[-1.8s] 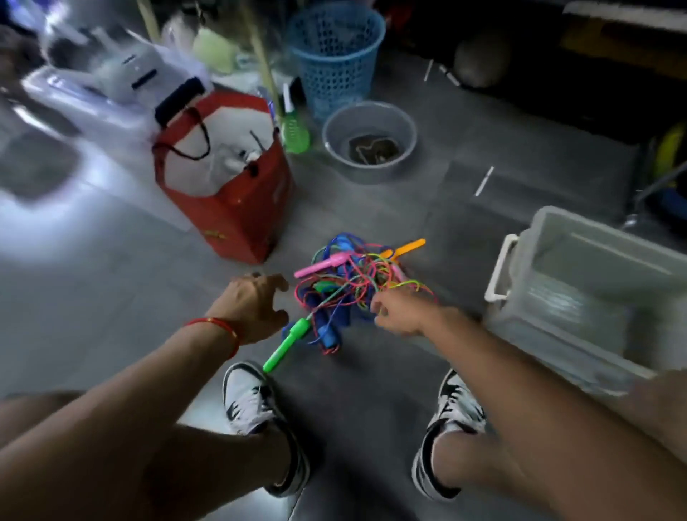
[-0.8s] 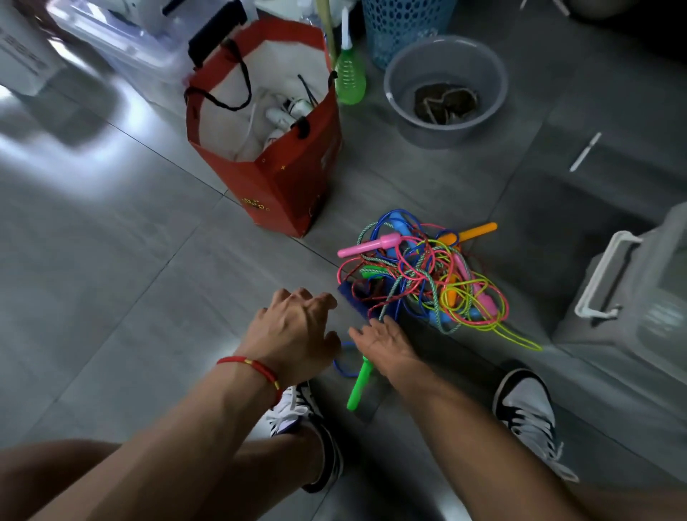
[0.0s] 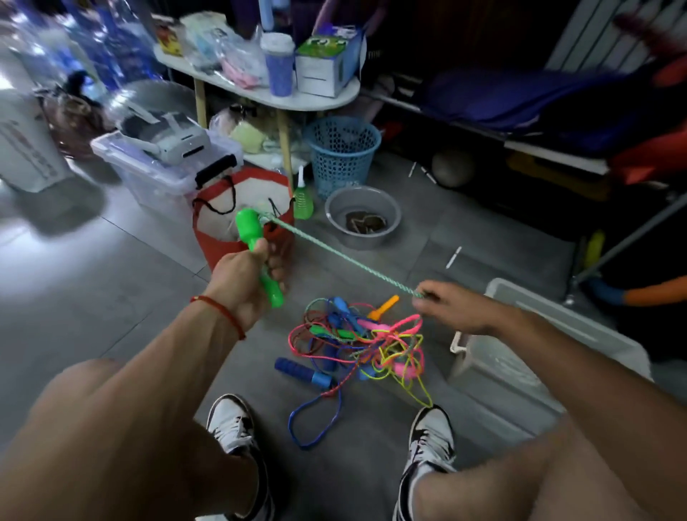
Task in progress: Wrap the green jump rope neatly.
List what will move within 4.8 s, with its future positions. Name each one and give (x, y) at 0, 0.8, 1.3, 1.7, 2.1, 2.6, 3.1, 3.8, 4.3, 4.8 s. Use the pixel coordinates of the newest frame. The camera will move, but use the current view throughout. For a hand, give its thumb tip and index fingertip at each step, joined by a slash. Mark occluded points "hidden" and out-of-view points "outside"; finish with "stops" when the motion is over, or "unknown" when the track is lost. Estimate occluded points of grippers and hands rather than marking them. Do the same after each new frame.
green jump rope: (311, 241) (338, 254) (352, 378) (355, 414) (321, 378) (305, 382) (333, 391) (301, 343) (311, 361) (307, 381)
left hand: (268, 239)/(273, 248) (289, 261)/(284, 266) (293, 405)/(306, 403) (359, 375)/(361, 352) (269, 400)/(274, 422) (324, 304)/(325, 325) (356, 327)/(349, 306) (308, 339)/(296, 326) (257, 254)/(264, 274) (310, 254)/(316, 282)
right hand: (413, 302)/(424, 311) (411, 243)/(415, 260) (355, 282)/(360, 289) (339, 336)/(344, 332) (414, 324)/(422, 326) (396, 329)/(412, 330) (344, 290)/(346, 297) (361, 250)/(357, 259) (405, 261)/(407, 271) (360, 282)/(376, 288)

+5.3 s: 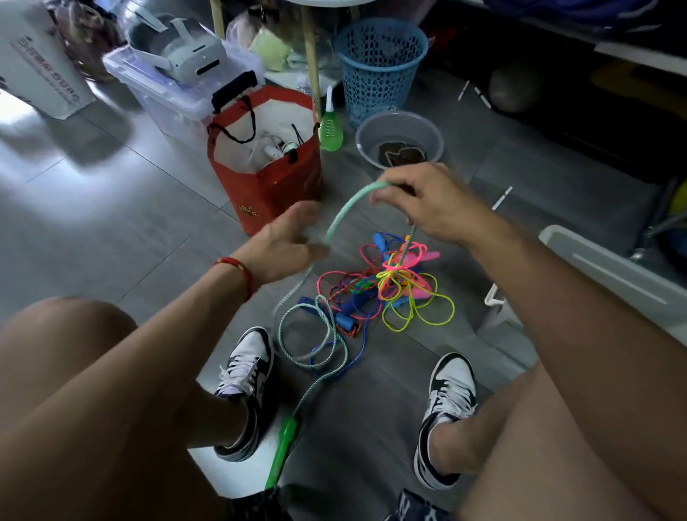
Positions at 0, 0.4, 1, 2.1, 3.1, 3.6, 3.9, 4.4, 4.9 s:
green jump rope: (313, 322) (323, 319) (315, 317) (329, 321) (336, 318) (357, 328) (354, 320) (356, 326) (361, 329)
tangle of multicolored jump ropes: (386, 285) (386, 285) (398, 244) (392, 267) (429, 248) (436, 247) (433, 260) (442, 255) (448, 257)
left hand: (331, 251)/(325, 216) (300, 161)/(313, 189) (309, 222)/(308, 243) (376, 180)/(379, 205) (352, 213)/(351, 230) (438, 262)/(432, 267) (395, 259)/(395, 259) (388, 264)/(389, 264) (405, 264)/(394, 259)
right hand: (375, 194)/(375, 205) (409, 245)/(428, 254) (408, 180)/(421, 194) (396, 246)/(407, 243) (431, 234)/(443, 230) (424, 222)/(448, 232) (450, 213)/(457, 230) (476, 191)/(487, 197) (468, 202)/(468, 202)

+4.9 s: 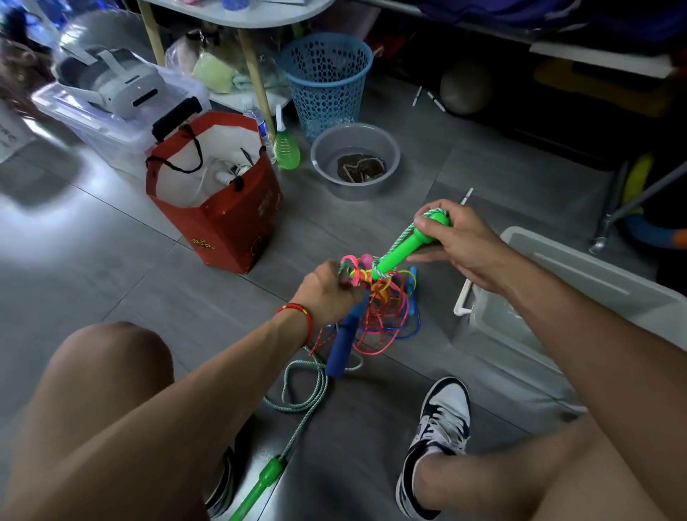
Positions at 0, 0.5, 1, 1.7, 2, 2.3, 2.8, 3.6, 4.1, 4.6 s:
green jump rope: (317, 367) (318, 367) (308, 365) (298, 369) (299, 368) (298, 366) (300, 367) (294, 368) (281, 366) (281, 361)
tangle of multicolored jump ropes: (374, 301) (372, 314) (365, 309) (356, 317) (357, 320) (355, 320) (364, 316) (358, 318) (363, 315) (363, 315)
left hand: (358, 290)/(346, 286) (364, 279)/(344, 273) (352, 297)/(327, 278) (321, 295)/(306, 289) (347, 300)/(320, 294) (335, 290)/(320, 286) (316, 315)/(306, 296) (344, 249)/(347, 268) (301, 294)/(286, 284) (256, 207)/(261, 230)
right hand: (413, 221)/(414, 220) (376, 277)/(383, 228) (395, 259)/(381, 254) (362, 282)/(352, 266) (367, 277)/(356, 263) (368, 285)/(350, 269) (410, 262)/(387, 265) (348, 298)/(346, 283) (328, 228)/(336, 247) (382, 246)/(387, 254)

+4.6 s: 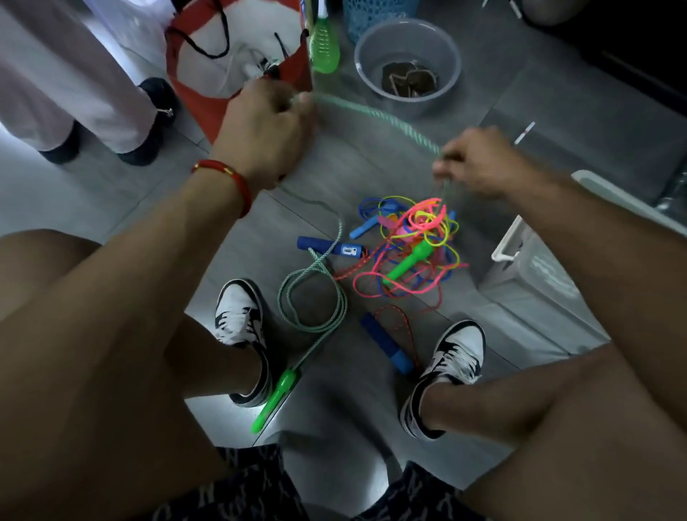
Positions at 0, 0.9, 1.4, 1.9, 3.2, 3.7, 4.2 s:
green jump rope: (315, 281) (321, 272) (329, 261) (330, 273) (363, 248) (339, 256) (302, 303)
tangle of multicolored jump ropes: (410, 245) (406, 239) (413, 232) (414, 228) (414, 231) (385, 263) (385, 263)
left hand: (310, 92)/(309, 128) (378, 80)/(381, 124) (330, 63)/(347, 88) (383, 204)/(364, 203) (434, 117)/(445, 134) (381, 98)/(361, 114) (258, 223)/(238, 212)
right hand: (437, 170)/(441, 182) (425, 198)/(435, 197) (424, 185)/(435, 185) (434, 215)/(432, 193) (433, 189)/(459, 176) (447, 166)/(448, 183) (312, 231)/(320, 257)

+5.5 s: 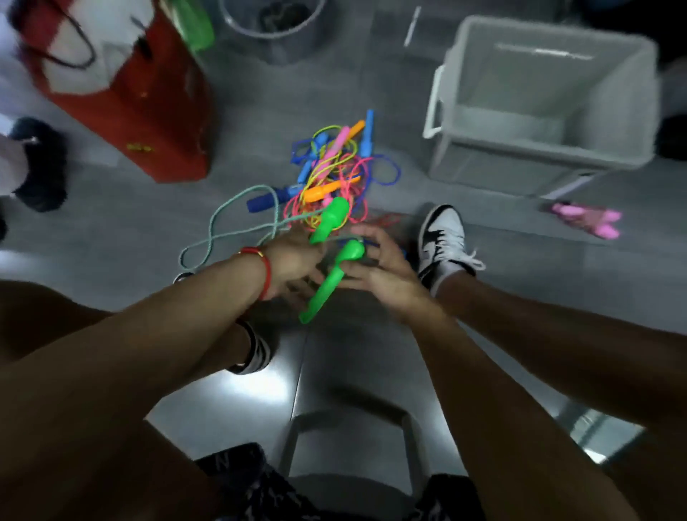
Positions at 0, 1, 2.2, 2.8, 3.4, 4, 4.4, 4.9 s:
green jump rope: (327, 249) outside (632, 106) (619, 108) outside outside (521, 2) (402, 26)
left hand: (329, 245)/(332, 252) outside (589, 145)/(570, 170) (595, 159)/(570, 189) (560, 45)/(569, 71) (539, 27)/(552, 42) (493, 45)/(514, 33) (372, 53)/(378, 39)

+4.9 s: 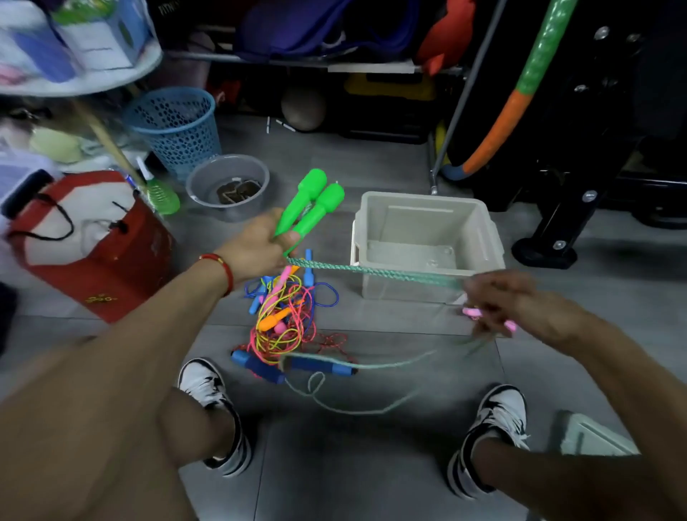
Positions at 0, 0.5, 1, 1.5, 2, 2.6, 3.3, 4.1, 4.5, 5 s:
green jump rope: (306, 226) (313, 237) (381, 259) (376, 261) (404, 306) (407, 296) (367, 299) (416, 384) (434, 362) (371, 278)
left hand: (293, 234)/(297, 225) (304, 253)/(308, 243) (367, 280)/(380, 271) (365, 278)/(375, 274) (386, 320)/(393, 314) (386, 322)/(392, 326) (352, 307)/(338, 301) (392, 370)/(393, 364) (416, 369)/(392, 359) (360, 284)/(359, 298)
right hand: (457, 281)/(481, 315) (490, 232)/(502, 251) (527, 335)/(513, 315) (427, 310)/(437, 326) (434, 312)/(445, 309) (405, 320)/(405, 343) (392, 334)/(381, 358) (394, 322)/(404, 328) (405, 318)/(420, 333) (394, 304)/(394, 326)

